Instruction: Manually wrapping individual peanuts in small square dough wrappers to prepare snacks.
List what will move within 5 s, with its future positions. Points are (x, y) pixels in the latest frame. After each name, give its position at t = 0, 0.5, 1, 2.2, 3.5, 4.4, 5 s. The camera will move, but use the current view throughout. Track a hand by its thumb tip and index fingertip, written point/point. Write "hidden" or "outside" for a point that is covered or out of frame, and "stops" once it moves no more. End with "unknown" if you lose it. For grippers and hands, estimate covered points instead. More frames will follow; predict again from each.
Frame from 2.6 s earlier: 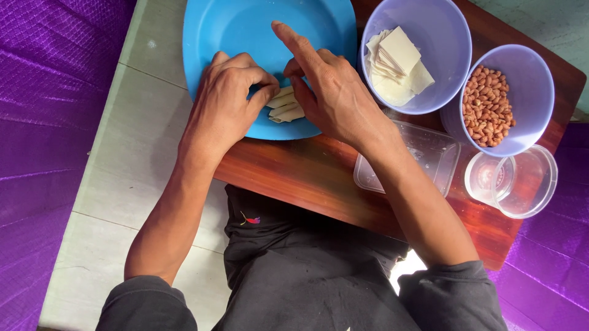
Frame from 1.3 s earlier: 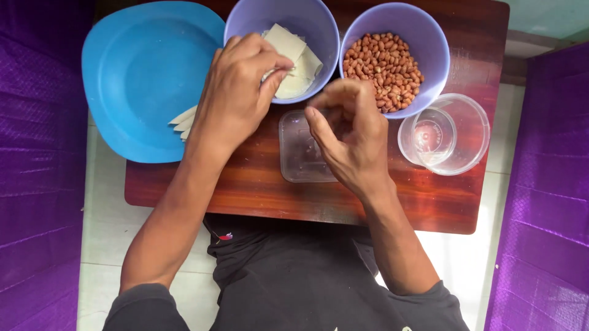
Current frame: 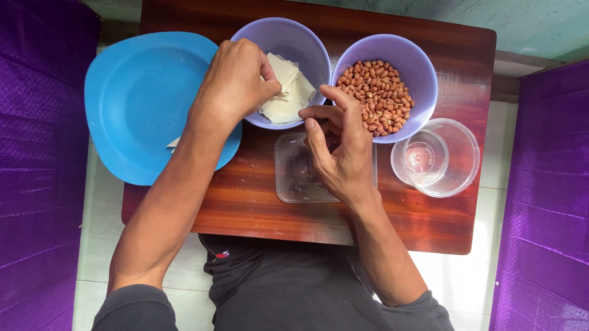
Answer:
single square dough wrapper: (281, 70) (276, 59) (300, 163) (303, 167) (229, 143) (207, 135) (203, 125)
stack of square dough wrappers: (283, 77) (283, 77) (283, 77) (283, 77) (256, 77) (258, 75) (262, 48)
left hand: (266, 86)/(267, 82) (262, 69)/(259, 66) (277, 161)/(277, 156) (303, 164)/(303, 156) (201, 145)/(198, 128) (173, 135)/(170, 119) (165, 127)/(161, 105)
right hand: (309, 125)/(323, 88) (312, 125)/(327, 91) (308, 177)/(337, 131) (319, 153)/(326, 125) (259, 112)/(225, 59) (258, 97)/(226, 54) (254, 69)/(227, 10)

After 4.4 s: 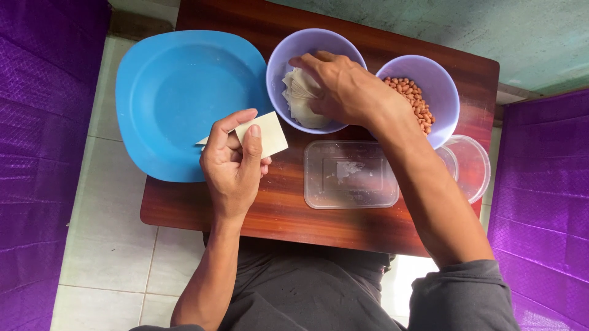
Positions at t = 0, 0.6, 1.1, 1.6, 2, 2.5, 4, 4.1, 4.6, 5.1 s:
single square dough wrapper: (262, 135) (265, 127) (280, 101) (271, 99) (265, 100) (256, 98) (279, 109) (305, 121) (368, 162) (353, 162)
stack of square dough wrappers: (305, 83) (325, 59) (330, 64) (324, 71) (305, 84) (308, 80) (313, 84) stops
left hand: (257, 131)/(253, 116) (257, 123)/(252, 102) (288, 118)/(249, 74) (279, 115)/(231, 69) (273, 114)/(233, 72) (264, 113)/(226, 71) (276, 122)/(275, 107) (298, 128)/(301, 119) (353, 138)/(356, 158) (344, 149)/(353, 147)
right hand: (319, 102)/(296, 61) (334, 76)/(326, 22) (345, 80)/(357, 32) (334, 82)/(345, 41) (321, 102)/(309, 80) (325, 90)/(311, 67) (350, 73)/(340, 53) (354, 89)/(354, 57) (372, 148)/(385, 116) (361, 150)/(373, 126)

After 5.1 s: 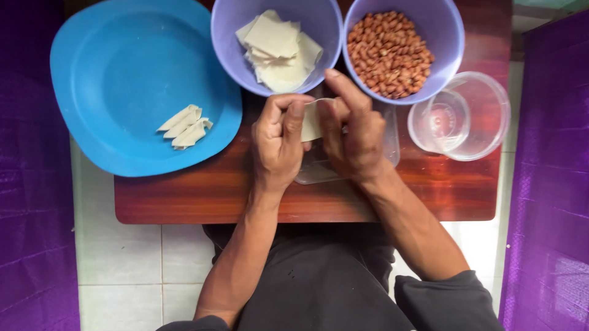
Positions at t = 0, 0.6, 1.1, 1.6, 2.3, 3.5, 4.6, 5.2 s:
single square dough wrapper: (313, 120) (320, 128) (320, 152) (336, 144) (326, 139) (298, 136) stops
rolled dough-wrapped peanut: (191, 134) (191, 134) (191, 134) (191, 134) (191, 134) (183, 120) stops
left hand: (300, 105)/(315, 101) (312, 123)/(327, 115) (315, 146)/(310, 159) (335, 137)/(338, 132) (319, 126)/(326, 127) (171, 133)/(166, 122) (171, 131)/(173, 123) (163, 127)/(164, 118)
right hand: (326, 103)/(331, 68) (339, 98)/(353, 81) (332, 115)/(339, 102) (361, 139)/(375, 111) (347, 128)/(365, 102) (197, 125)/(189, 117) (188, 117)/(148, 100) (181, 117)/(136, 97)

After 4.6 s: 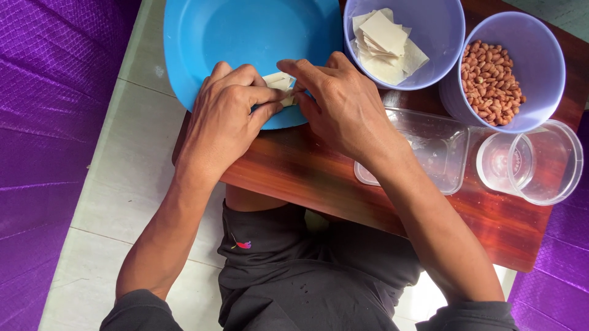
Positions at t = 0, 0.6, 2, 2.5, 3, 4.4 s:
single square dough wrapper: (408, 145) (408, 145) (403, 168) (418, 172) (439, 176) (446, 179)
rolled dough-wrapped peanut: (285, 99) (286, 99) (297, 116) stops
left hand: (280, 103)/(283, 96) (276, 97)/(280, 88) (392, 179)/(399, 138) (421, 170)/(420, 162) (446, 178)/(446, 157) (446, 165)/(445, 165)
right hand: (309, 95)/(284, 65) (306, 92)/(282, 59) (412, 184)/(429, 142) (446, 176)/(464, 146) (464, 172)/(494, 152) (467, 176)/(498, 156)

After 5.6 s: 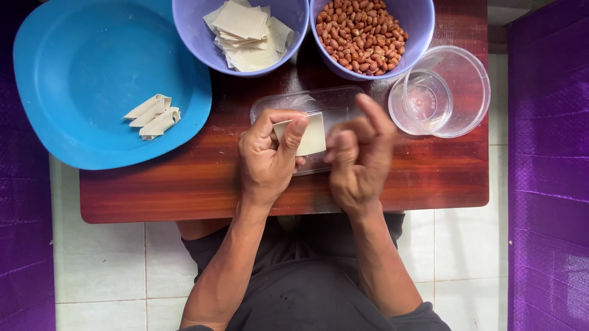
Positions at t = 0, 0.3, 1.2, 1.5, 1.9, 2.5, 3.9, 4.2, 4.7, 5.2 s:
single square dough wrapper: (302, 134) (317, 125) (313, 146) (320, 148) (321, 147) (321, 145) (316, 132) (341, 74) (346, 82) (341, 89)
left hand: (302, 121)/(307, 120) (281, 113)/(294, 117) (315, 122)/(320, 134) (314, 123)/(327, 134) (314, 124)/(326, 133) (317, 126)/(320, 126) (323, 114)/(325, 103) (338, 65)/(356, 29) (338, 87)/(350, 60) (336, 89)/(346, 66)
right hand: (347, 130)/(364, 94) (334, 129)/(379, 89) (331, 144)/(363, 106) (330, 135)/(357, 97) (345, 128)/(363, 92) (329, 140)/(359, 99) (328, 123)/(364, 65) (371, 53)/outside (368, 63)/(407, 6) (362, 68)/(398, 15)

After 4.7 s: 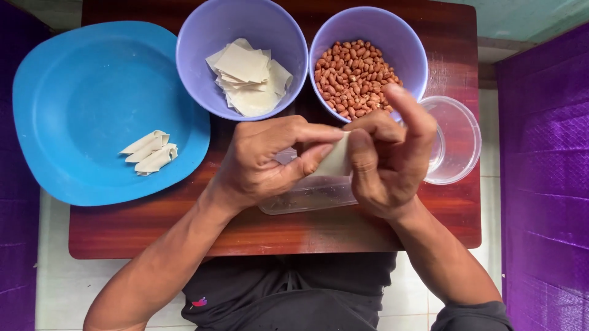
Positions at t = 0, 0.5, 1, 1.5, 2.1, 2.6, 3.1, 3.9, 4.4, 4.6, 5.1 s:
single square dough wrapper: (335, 154) (331, 165) (328, 180) (326, 181) (326, 180) (324, 217) (355, 200) (327, 215) (324, 188) (309, 191) (309, 191)
left hand: (328, 156)/(338, 135) (325, 158)/(335, 140) (316, 165)/(322, 144) (313, 177)/(317, 146) (321, 182)/(306, 142) (322, 204)/(326, 187) (311, 202)/(316, 191) (327, 212)/(329, 191) (267, 183)/(270, 174) (282, 195)/(283, 174) (290, 203)/(292, 158)
right hand: (357, 133)/(394, 92) (351, 139)/(386, 99) (351, 145)/(376, 108) (345, 147)/(367, 104) (356, 147)/(385, 107) (349, 191)/(376, 155) (387, 184)/(424, 158) (348, 192)/(386, 163) (342, 159)/(344, 127) (327, 172)/(318, 150) (305, 218)/(319, 165)

